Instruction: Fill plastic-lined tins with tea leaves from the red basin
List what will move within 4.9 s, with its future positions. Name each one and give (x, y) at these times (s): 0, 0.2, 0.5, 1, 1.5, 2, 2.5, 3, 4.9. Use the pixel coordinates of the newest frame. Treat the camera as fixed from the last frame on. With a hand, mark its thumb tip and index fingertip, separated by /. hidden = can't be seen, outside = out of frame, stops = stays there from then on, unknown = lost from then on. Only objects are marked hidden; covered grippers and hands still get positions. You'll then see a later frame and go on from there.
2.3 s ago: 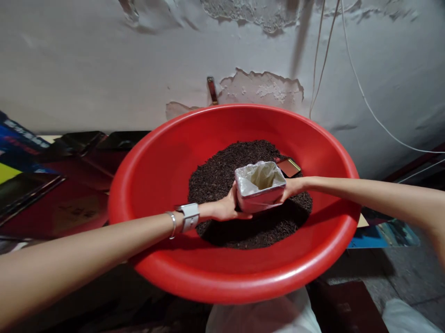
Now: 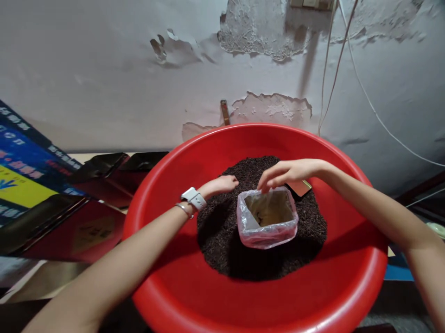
right hand: (266, 189)/(257, 195) (284, 168)/(278, 172) (284, 174)/(282, 178) (285, 171)/(283, 175) (284, 183)/(284, 187) (278, 177)/(277, 182) (275, 181)/(275, 186) (276, 184)/(275, 189) (276, 182)/(269, 183)

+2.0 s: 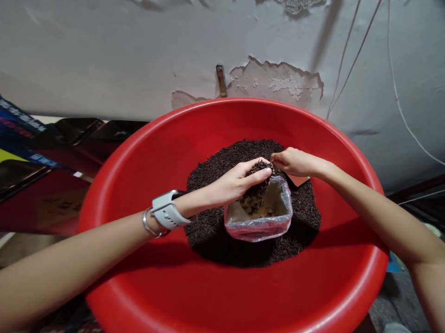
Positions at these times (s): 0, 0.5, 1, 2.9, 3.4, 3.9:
left hand: (275, 171)/(272, 176) (277, 180)/(281, 175) (275, 194)/(284, 182) unknown
right hand: (275, 163)/(274, 169) (272, 167)/(271, 173) (272, 171)/(271, 177) (272, 170)/(265, 170) stops

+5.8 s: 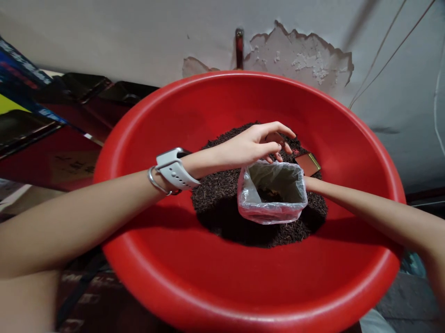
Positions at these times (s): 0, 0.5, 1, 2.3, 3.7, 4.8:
left hand: (280, 150)/(294, 142) (278, 146)/(287, 140) (278, 133)/(283, 127) (277, 128)/(284, 120) (285, 137)/(293, 133) (266, 126)/(268, 122)

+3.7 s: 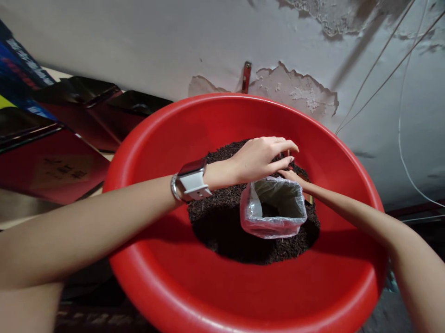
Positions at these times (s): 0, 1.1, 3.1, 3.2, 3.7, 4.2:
left hand: (290, 159)/(296, 155) (272, 147)/(273, 143) (270, 150)/(272, 147) (271, 149)/(273, 145) stops
right hand: (278, 183)/(273, 174) (284, 179)/(282, 170) (277, 183)/(274, 178) (276, 176)/(275, 171) (284, 158)/(288, 152) (282, 166)/(285, 164)

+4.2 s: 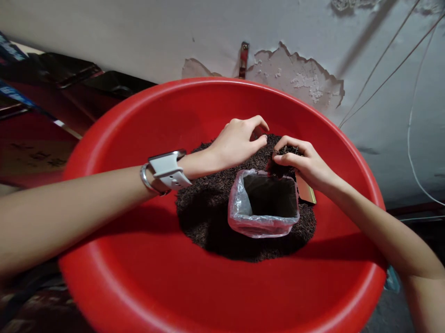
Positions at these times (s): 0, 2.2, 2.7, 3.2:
left hand: (265, 139)/(268, 134) (268, 139)/(268, 140) (286, 159)/(293, 160) (284, 156)/(296, 155)
right hand: (274, 159)/(278, 157) (275, 178)/(274, 169) unknown

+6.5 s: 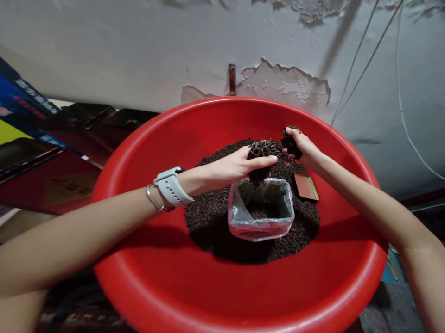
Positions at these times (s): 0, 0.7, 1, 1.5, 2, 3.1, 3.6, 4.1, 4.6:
left hand: (285, 160)/(279, 165) (283, 171)/(285, 162) (281, 175)/(282, 172) (229, 174)/(229, 172) (228, 176)/(229, 169) unknown
right hand: (284, 126)/(287, 134) (284, 125)/(286, 132) (285, 123)/(287, 131) (266, 134)/(267, 146) (262, 151)/(260, 153) (282, 147)/(283, 156) (273, 191)/(266, 189) (275, 193)/(271, 196) (273, 192)/(266, 196)

